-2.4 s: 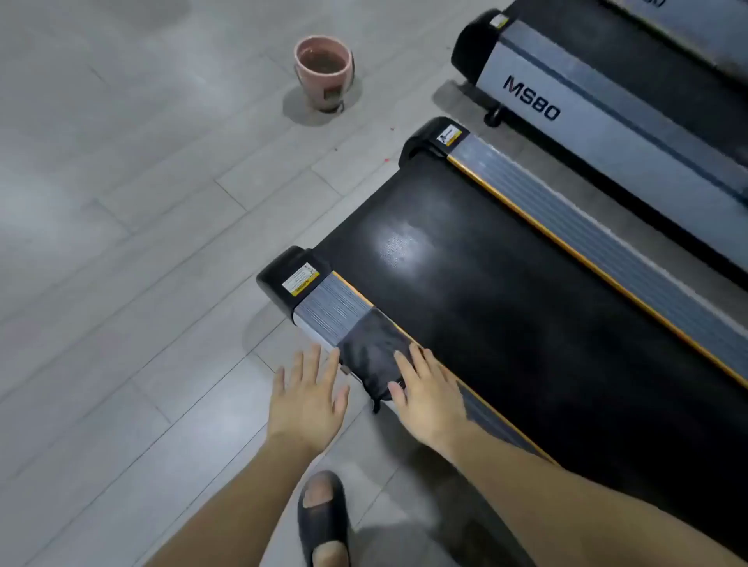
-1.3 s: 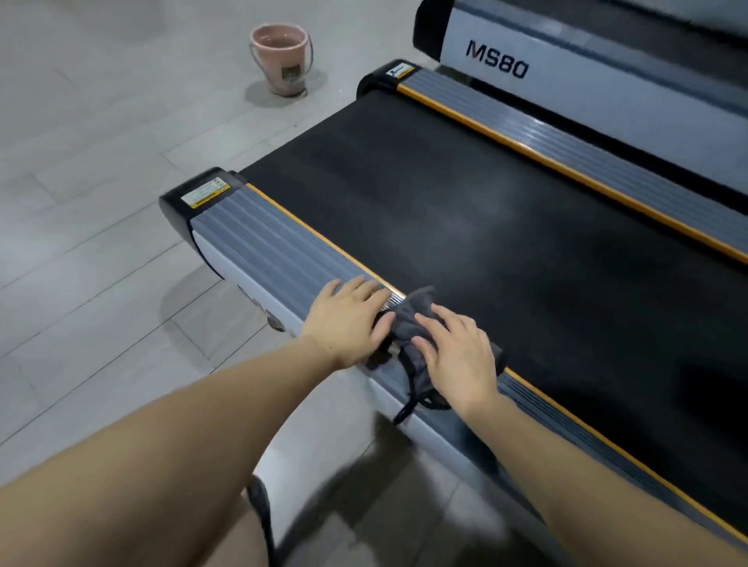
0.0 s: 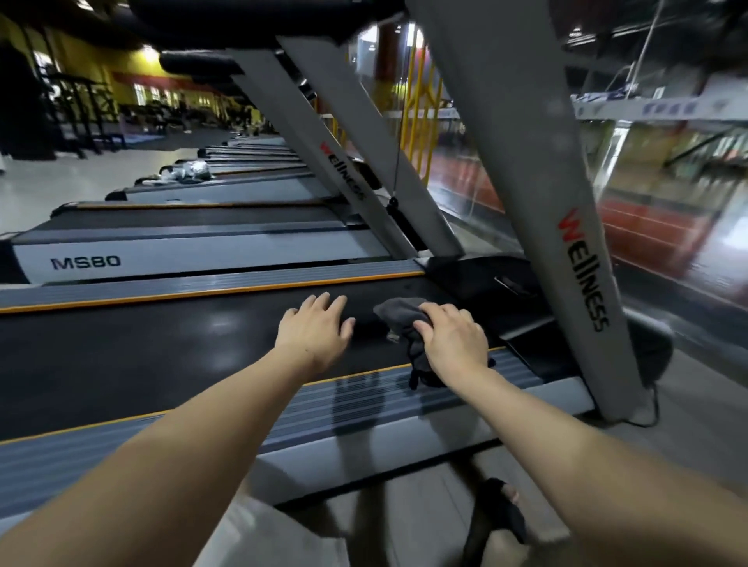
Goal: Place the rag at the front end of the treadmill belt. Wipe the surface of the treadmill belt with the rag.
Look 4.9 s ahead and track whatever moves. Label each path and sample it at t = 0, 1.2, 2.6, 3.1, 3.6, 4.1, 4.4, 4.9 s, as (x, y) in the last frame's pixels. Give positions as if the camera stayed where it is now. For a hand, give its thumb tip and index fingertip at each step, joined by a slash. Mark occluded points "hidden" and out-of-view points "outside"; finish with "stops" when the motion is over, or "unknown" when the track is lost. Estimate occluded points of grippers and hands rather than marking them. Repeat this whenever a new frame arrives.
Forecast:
dark gray rag: (415, 330) (392, 300) (408, 287) (386, 287) (375, 285) (379, 286) (416, 278) (411, 280)
left hand: (351, 317)/(342, 299) (349, 318)/(348, 307) (354, 299)/(353, 292) stops
right hand: (418, 321)/(424, 308) (398, 297)/(402, 292) (401, 287)/(405, 283) (386, 287)/(385, 284) (372, 285)/(371, 283) (378, 285)/(377, 282) (417, 280)/(418, 277) (411, 282)/(413, 278)

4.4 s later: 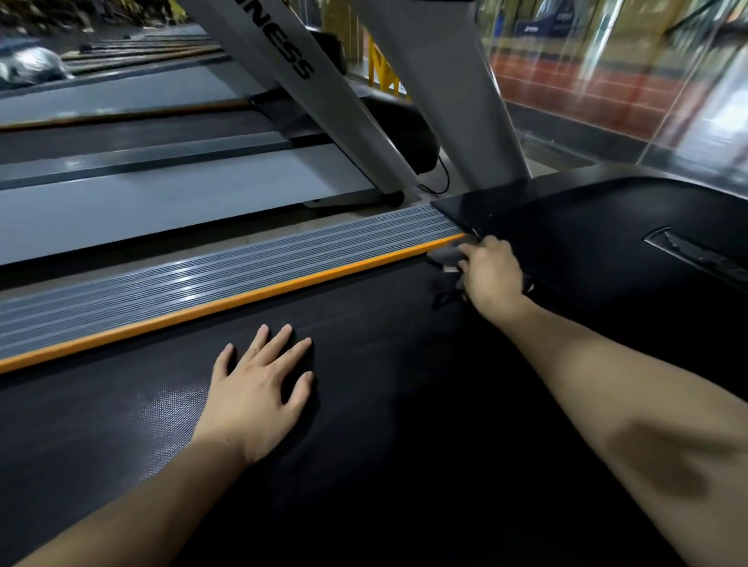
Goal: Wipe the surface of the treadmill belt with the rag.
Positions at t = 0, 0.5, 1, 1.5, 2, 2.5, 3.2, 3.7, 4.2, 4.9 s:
dark gray rag: (459, 262) (450, 272) (414, 292) (406, 297) (395, 312) (384, 321) (472, 292) (481, 297) (435, 327) (534, 308)
left hand: (307, 373)/(307, 336) (306, 373)/(306, 337) (306, 375)/(307, 339) (315, 378)/(311, 344) (318, 381)/(313, 343) (319, 380)/(312, 343) (318, 383)/(312, 347) (363, 420)/(360, 387) (368, 428)/(361, 393) (370, 425)/(361, 393)
right hand: (461, 265)/(460, 254) (448, 275)/(451, 261) (421, 292)/(425, 284) (412, 298)/(420, 286) (405, 312)/(409, 298) (391, 328)/(399, 315) (469, 294)/(477, 289) (484, 301)/(491, 292) (446, 334)/(450, 322) (545, 313)/(553, 311)

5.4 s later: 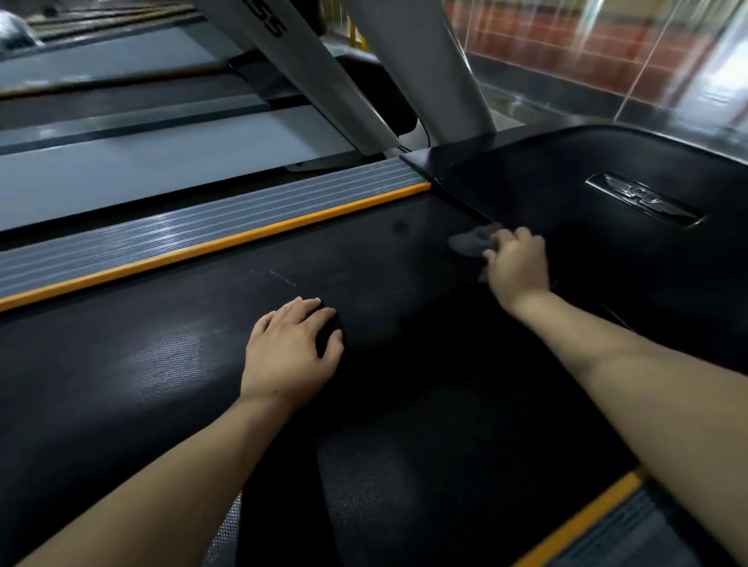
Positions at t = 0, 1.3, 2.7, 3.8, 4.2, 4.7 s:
dark gray rag: (485, 246) (454, 269) (428, 305) (426, 318) (419, 344) (496, 334)
left hand: (334, 331)/(329, 312) (338, 333)/(328, 312) (353, 395)/(330, 348) (371, 460)/(341, 368) stops
right hand: (485, 252)/(494, 247) (452, 283)/(466, 274) (439, 317)/(444, 300) (435, 333)/(438, 312) (428, 363)/(436, 344) (491, 344)/(502, 332)

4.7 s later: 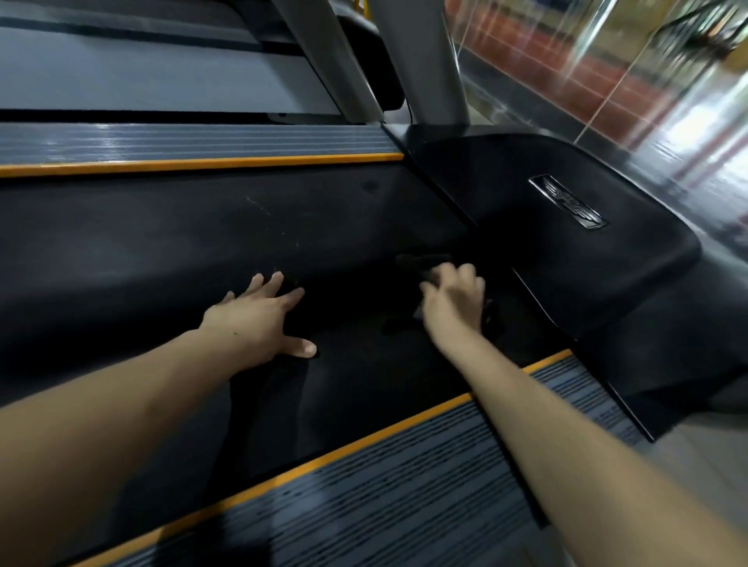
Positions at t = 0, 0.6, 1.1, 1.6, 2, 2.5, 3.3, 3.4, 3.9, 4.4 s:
dark gray rag: (431, 278) (448, 289) (484, 285) (427, 282) (394, 308) (384, 300) (500, 300) (472, 302) (491, 307) (416, 327)
left hand: (317, 347)/(302, 282) (327, 374)/(311, 319) (330, 377)/(312, 318) (330, 374)/(309, 315) (329, 374)/(299, 318) (327, 370)/(304, 314) (326, 374)/(309, 321) (326, 374)/(310, 321) (325, 374)/(309, 323) (265, 382)/(262, 343)
right hand: (426, 285)/(436, 278) (446, 292)/(455, 283) (491, 287)/(499, 278) (431, 278)/(433, 271) (406, 320)/(400, 301) (389, 308)/(387, 291) (508, 307)/(510, 303) (473, 311)/(476, 304) (500, 319)/(507, 312) (422, 329)/(429, 320)

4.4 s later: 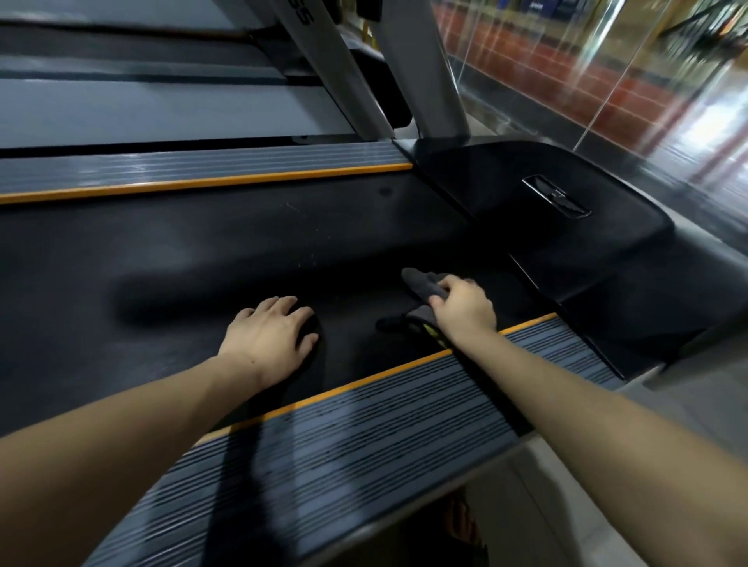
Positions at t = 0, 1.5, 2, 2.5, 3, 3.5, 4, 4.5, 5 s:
dark gray rag: (429, 295) (202, 208) (257, 196) (285, 197) (252, 197) (155, 217) (198, 211) (299, 209) (308, 221)
left hand: (317, 330)/(311, 307) (154, 247)/(151, 234) (137, 249)/(132, 235) (130, 265)/(124, 247) (131, 263)/(128, 248) (123, 266)/(122, 256) (127, 268)/(126, 262) (144, 272)/(145, 263) (137, 282)/(137, 272)
right hand: (434, 295)/(439, 289) (203, 204)/(210, 204) (251, 202)/(260, 195) (289, 198)/(294, 196) (253, 195)/(260, 193) (160, 223)/(160, 213) (195, 218)/(204, 216) (290, 219)/(300, 216) (310, 225)/(315, 218)

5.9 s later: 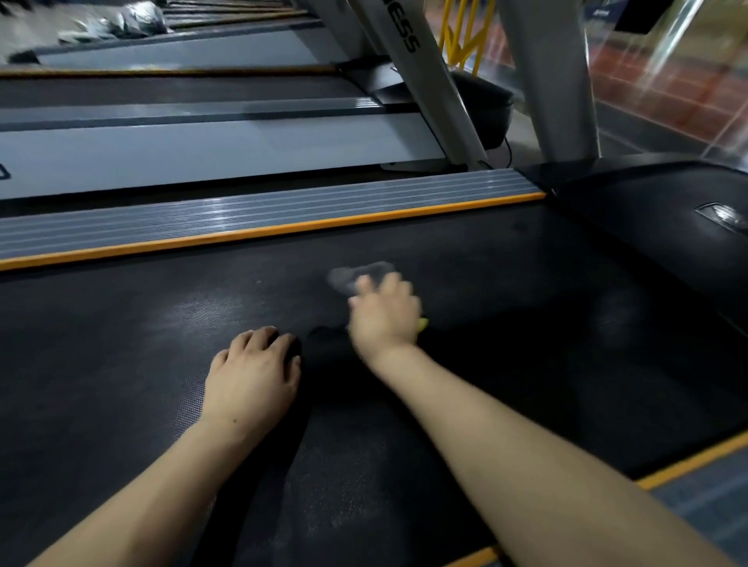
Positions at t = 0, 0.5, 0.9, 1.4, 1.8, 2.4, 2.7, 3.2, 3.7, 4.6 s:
dark gray rag: (362, 283) (455, 286) (424, 305) (339, 337) (442, 324) (473, 339) (413, 378) (348, 431) (448, 411) (313, 488)
left hand: (296, 358)/(293, 344) (299, 361)/(297, 344) (282, 398)/(278, 382) (281, 417)/(279, 397) (290, 436)/(287, 416) (305, 441)/(303, 413) (292, 482)/(295, 454) (291, 517)/(292, 485) (300, 531)/(302, 482) (248, 562)/(247, 523)
right hand: (359, 299)/(371, 285) (456, 289)/(469, 285) (436, 318)/(438, 304) (349, 348)/(346, 327) (441, 349)/(446, 330) (468, 363)/(478, 345) (427, 396)/(422, 367) (352, 453)/(350, 412) (439, 431)/(454, 413) (319, 502)/(324, 459)

